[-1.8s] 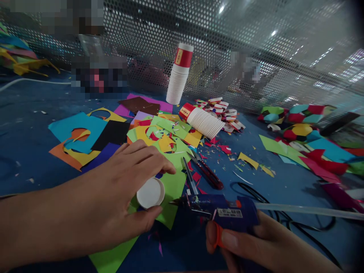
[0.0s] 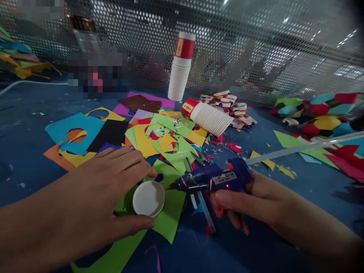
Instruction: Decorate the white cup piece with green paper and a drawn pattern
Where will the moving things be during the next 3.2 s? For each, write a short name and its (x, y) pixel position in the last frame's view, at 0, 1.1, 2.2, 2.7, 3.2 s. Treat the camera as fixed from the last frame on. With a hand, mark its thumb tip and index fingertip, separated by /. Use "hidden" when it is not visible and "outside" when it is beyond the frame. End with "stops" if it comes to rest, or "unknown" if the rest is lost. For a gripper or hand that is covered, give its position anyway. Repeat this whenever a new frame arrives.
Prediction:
blue hot glue gun: (223, 179) (218, 184) (216, 184) (226, 181) (236, 179)
left hand: (150, 216)/(154, 180) (153, 212)/(153, 186) (152, 211)/(152, 190) (153, 220)/(150, 188) (153, 222)/(149, 190)
right hand: (211, 197)/(220, 215) (211, 201)/(228, 222) (207, 202)/(232, 226) unknown

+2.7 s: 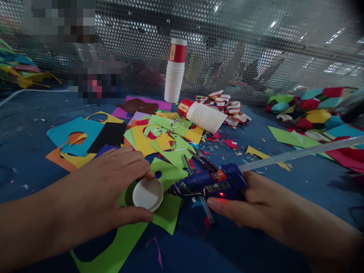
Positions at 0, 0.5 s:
blue hot glue gun: (220, 172) (229, 169)

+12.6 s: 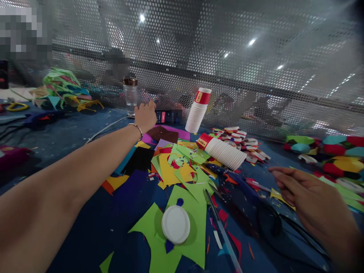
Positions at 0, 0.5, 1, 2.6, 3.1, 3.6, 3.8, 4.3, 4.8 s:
blue hot glue gun: (238, 182) (238, 182) (238, 182) (238, 182) (238, 182) (238, 182) (238, 182) (247, 187) (269, 177)
left hand: (158, 113)/(155, 107) (165, 123)/(169, 114) (185, 140)/(186, 141) unknown

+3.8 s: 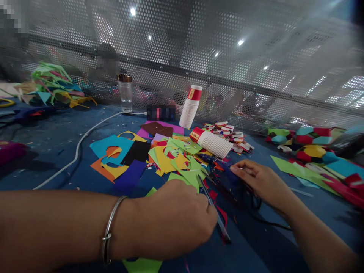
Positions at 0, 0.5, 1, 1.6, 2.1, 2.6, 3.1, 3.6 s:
blue hot glue gun: (226, 171) (234, 171) (252, 161) (268, 164) (267, 165) (260, 164) (254, 163) (245, 166)
left hand: (200, 227)/(202, 229) (212, 272)/(211, 271) (212, 216)/(208, 213) (186, 153)/(184, 154) (184, 162)/(183, 163) (180, 157)/(178, 157) (189, 165)/(182, 163) (178, 220)/(173, 196)
right hand: (230, 167)/(232, 172) (235, 166)/(240, 170) (260, 168)/(271, 169) (274, 168)/(285, 172) (266, 163)/(277, 168) unknown

